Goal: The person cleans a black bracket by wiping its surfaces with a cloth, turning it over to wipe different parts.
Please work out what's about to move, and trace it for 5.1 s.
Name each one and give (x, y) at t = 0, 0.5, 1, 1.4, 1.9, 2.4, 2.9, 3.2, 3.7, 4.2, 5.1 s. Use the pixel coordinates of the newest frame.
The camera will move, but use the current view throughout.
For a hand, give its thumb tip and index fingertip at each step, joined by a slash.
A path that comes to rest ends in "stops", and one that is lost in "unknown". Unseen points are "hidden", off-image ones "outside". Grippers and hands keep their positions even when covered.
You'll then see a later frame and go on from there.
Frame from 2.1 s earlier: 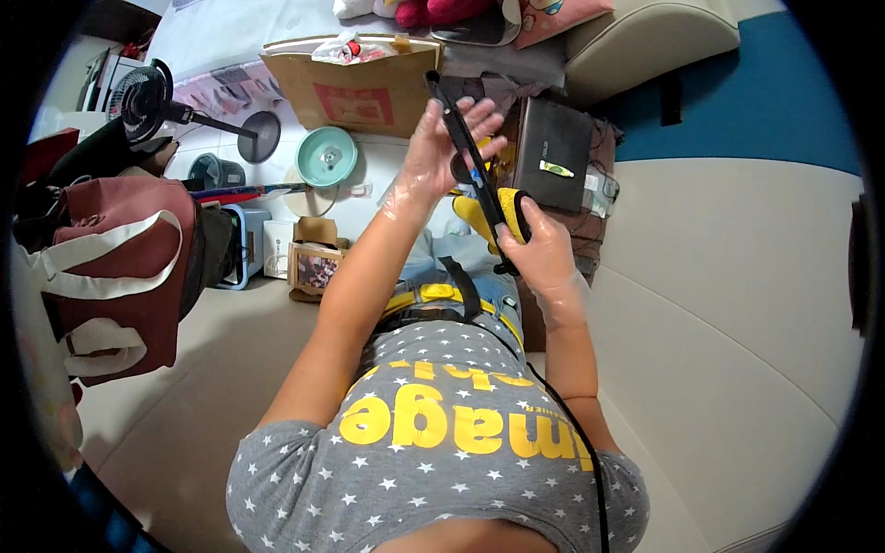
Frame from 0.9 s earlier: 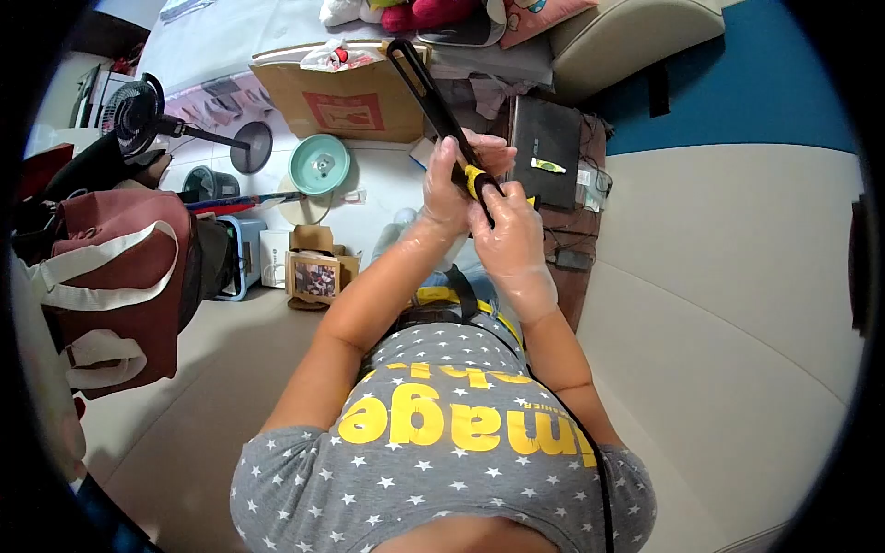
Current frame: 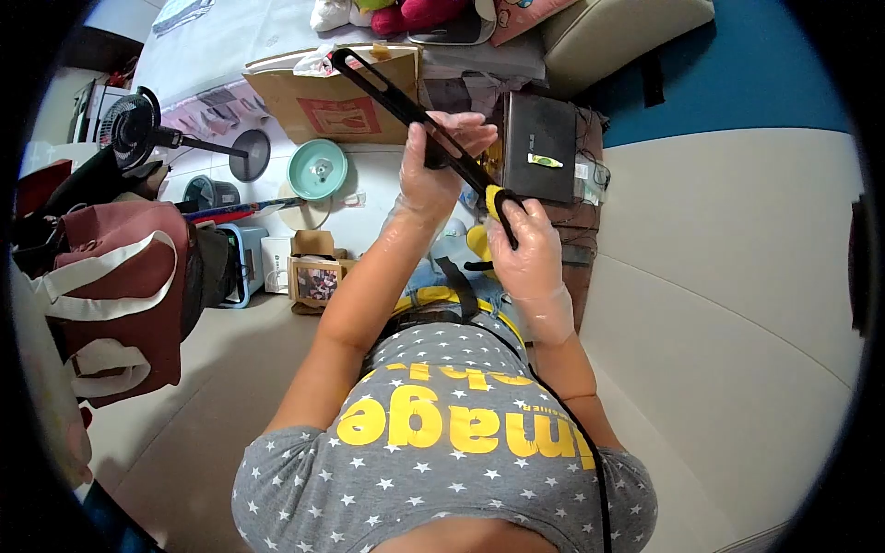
black slotted plastic bracket: (431, 133) (445, 137) (442, 138) (438, 137) (421, 133) (442, 139) (449, 140) (448, 142) (453, 138) (439, 127) (443, 138)
yellow cloth with black trim: (498, 210) (467, 172) (473, 174) (474, 176) (480, 191) (511, 215) (498, 200) (495, 192) (482, 174) (501, 197) (518, 210)
left hand: (411, 125)/(452, 123) (441, 143)/(479, 133) (436, 143)/(472, 135) (433, 140)/(464, 130) (395, 128)/(428, 119) (395, 117)/(431, 103) (408, 138)/(447, 115) (422, 151)/(459, 132) (441, 143)/(476, 131) (407, 129)/(442, 111) (391, 121)/(434, 108)
right hand: (496, 223)/(503, 203) (470, 192)/(477, 166) (473, 192)/(482, 167) (473, 194)/(482, 170) (482, 200)/(492, 182) (515, 225)/(530, 206) (497, 211)/(514, 191) (488, 197)/(508, 176) (473, 189)/(491, 162) (500, 203)/(516, 181) (511, 213)/(523, 206)

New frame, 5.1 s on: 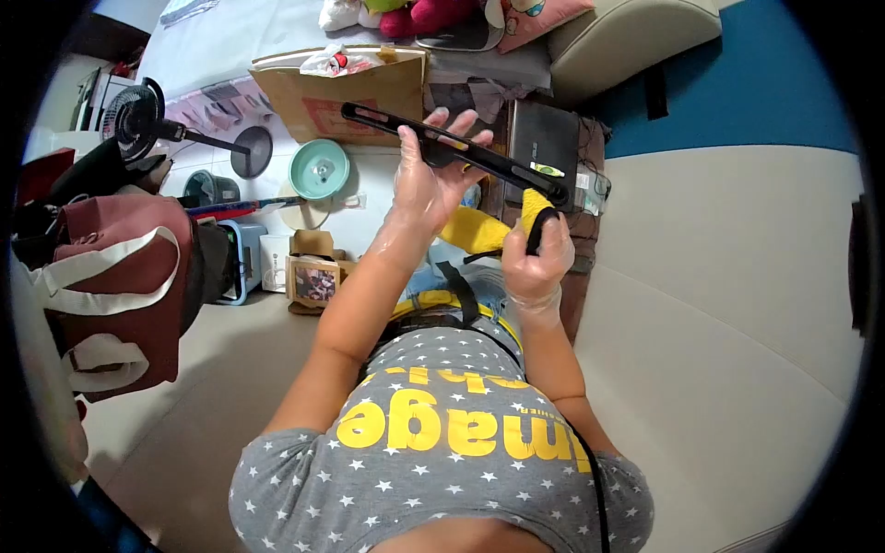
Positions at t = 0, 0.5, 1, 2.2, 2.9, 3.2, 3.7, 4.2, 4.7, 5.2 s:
black slotted plastic bracket: (454, 147) (446, 168) (432, 175) (426, 184) (445, 192) (444, 189) (460, 190) (474, 196) (475, 205) (460, 197)
yellow cloth with black trim: (526, 221) (508, 216) (484, 219) (481, 220) (487, 213) (485, 212) (487, 212) (466, 211) (446, 213) (480, 220)
left hand: (403, 127)/(445, 116) (410, 154)/(437, 153) (409, 162)/(426, 162) (432, 176)/(438, 176) (437, 189)/(449, 180) (397, 170)/(456, 176) (423, 181)/(431, 174) (405, 190)/(454, 179) (421, 189)/(463, 178) (408, 178)/(439, 172)
right hand: (518, 224)/(531, 217) (515, 223)/(528, 214) (489, 231)/(501, 221) (485, 225)/(491, 211) (492, 219)/(497, 200) (491, 216)/(493, 197) (499, 213)/(500, 198) (464, 222)/(469, 200) (445, 228)/(449, 205) (487, 225)/(491, 210)

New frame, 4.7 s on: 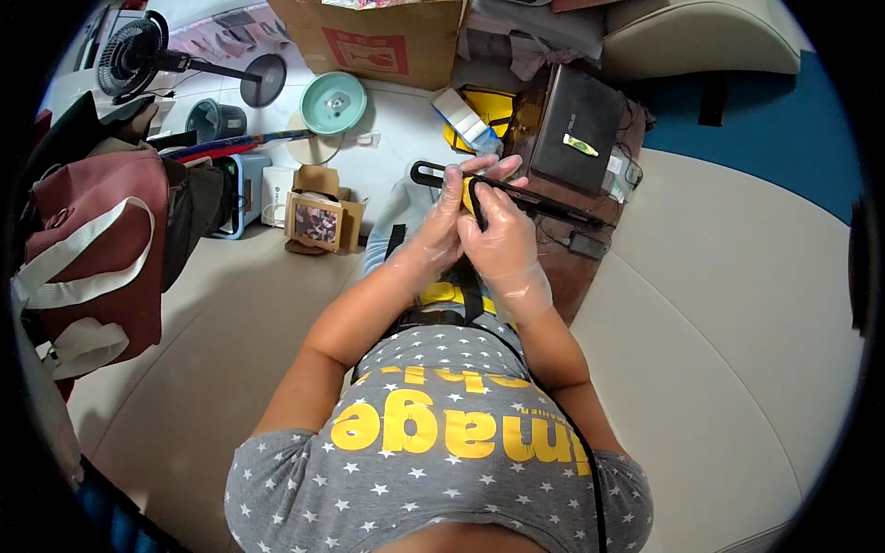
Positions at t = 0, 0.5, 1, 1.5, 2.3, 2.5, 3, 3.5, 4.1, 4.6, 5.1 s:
black slotted plastic bracket: (509, 195) (493, 183) (472, 170) (466, 172) (444, 154) (433, 165) (430, 162) (442, 183) (429, 166) (426, 148) (444, 178)
yellow cloth with black trim: (472, 196) (509, 208) (551, 232) (546, 232) (537, 234) (542, 238) (554, 222) (511, 215) (510, 190) (507, 176) (509, 203)
left hand: (446, 166)/(499, 157) (432, 151)/(472, 147) (374, 129)/(411, 127) (361, 128)/(403, 125) (478, 168)/(497, 148) (496, 181)/(516, 164) (497, 168)/(522, 156) (513, 177)/(521, 170) (499, 154)/(498, 147) (497, 148)/(499, 140) (516, 155)/(515, 150)
right hand: (467, 215)/(477, 187) (517, 217)/(524, 199) (583, 218)/(583, 197) (595, 225)/(593, 201) (569, 210)/(569, 196) (562, 213)/(561, 197) (551, 235)/(569, 215) (523, 210)/(530, 188) (507, 186)/(518, 162) (514, 186)/(515, 166) (512, 176)/(529, 151)

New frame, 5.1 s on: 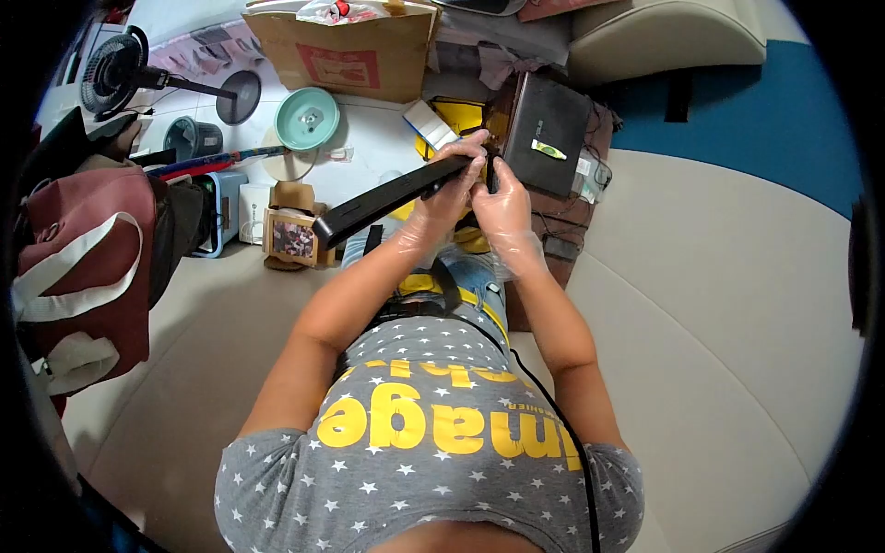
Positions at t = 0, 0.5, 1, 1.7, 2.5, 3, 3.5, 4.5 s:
black slotted plastic bracket: (415, 187) (372, 127) (386, 141) (382, 141) (379, 135) (388, 153) (392, 195) (365, 159)
yellow cloth with black trim: (478, 207) (514, 171) (498, 220) (510, 229) (495, 212) (470, 202) (462, 184) (487, 217)
left hand: (482, 162)/(481, 157) (428, 112)/(437, 102) (451, 138)/(475, 131) (463, 149)/(487, 152) (454, 148)/(468, 156) (462, 164)/(465, 159) (457, 170)/(452, 160) (423, 151)/(442, 149)
right hand: (480, 182)/(495, 157) (506, 176)/(523, 161) (529, 186)/(543, 164) (532, 209)/(549, 181) (505, 201)/(527, 199) (470, 203)/(480, 185) (456, 184)/(466, 168) (506, 195)/(515, 171)

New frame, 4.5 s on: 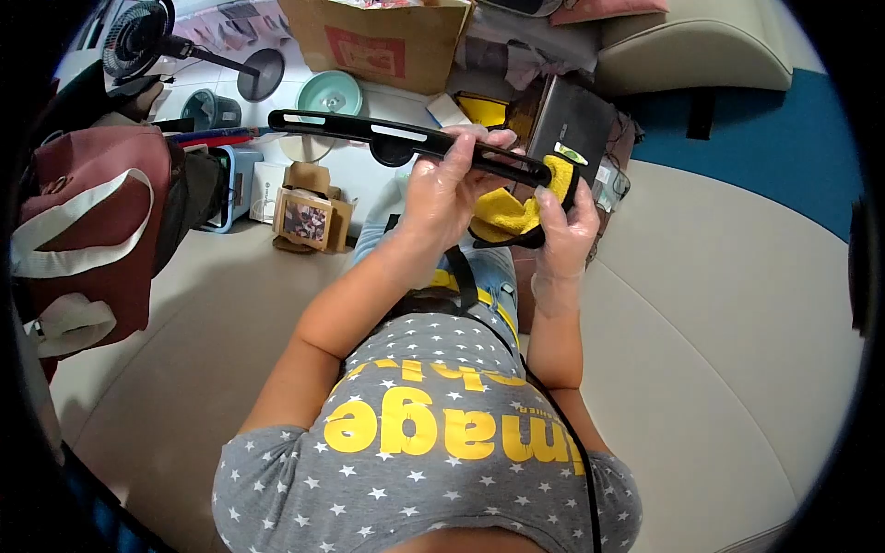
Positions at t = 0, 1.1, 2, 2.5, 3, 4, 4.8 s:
black slotted plastic bracket: (401, 137) (406, 193) (497, 38) (513, 109) (508, 32) (522, 35) (532, 38)
yellow cloth with black trim: (517, 210) (505, 201) (482, 178) (477, 163) (462, 232) (463, 217) (465, 225)
left hand: (462, 135)/(480, 136) (489, 159)/(481, 145) (484, 85)/(511, 95) (495, 111)/(513, 128) (487, 89)/(503, 90) (489, 84)/(506, 90) (492, 106)/(496, 95)
right hand: (538, 190)/(549, 167) (514, 167)/(515, 146) (477, 163)/(483, 149) (483, 188)/(488, 168) (481, 164)/(474, 152) (473, 165)/(468, 150) (481, 151)/(476, 153)

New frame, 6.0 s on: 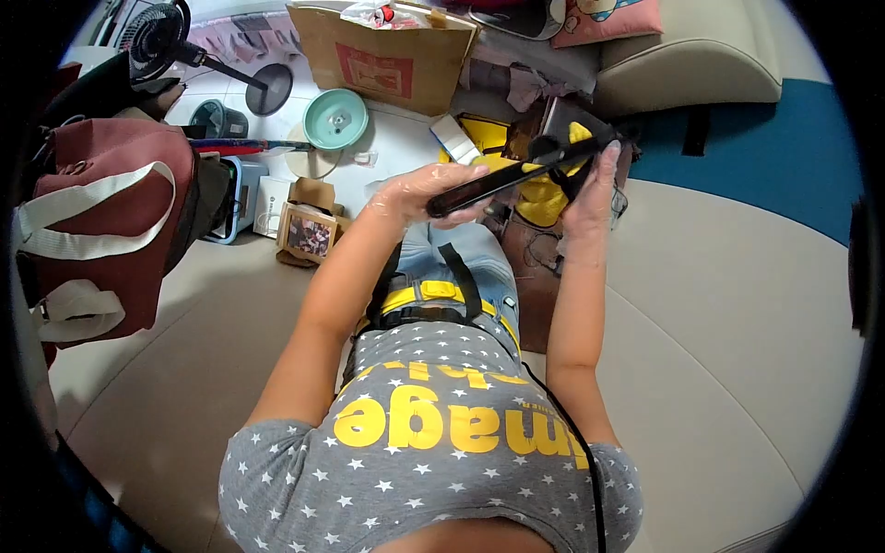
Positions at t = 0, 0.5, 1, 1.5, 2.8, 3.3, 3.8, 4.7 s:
black slotted plastic bracket: (539, 163) (479, 135) (411, 127) (416, 136) (455, 161) (449, 161) (490, 181) (535, 207)
yellow cloth with black trim: (548, 189) (539, 191) (539, 206) (542, 216) (553, 232) (540, 224) (554, 239) (580, 248)
left hand: (478, 159)/(478, 199) (447, 154)/(468, 133) (473, 132)/(507, 144) (502, 161)/(526, 171) (513, 177)/(544, 189) (508, 175)/(533, 192) (430, 156)/(456, 139) (393, 167)/(458, 158)
right hand: (617, 146)/(582, 126) (597, 153)/(575, 143) (562, 189)/(558, 169) (565, 200)/(572, 175) (570, 229)/(567, 198) (547, 213)/(555, 189) (600, 224)/(593, 205) (641, 237)/(628, 222)

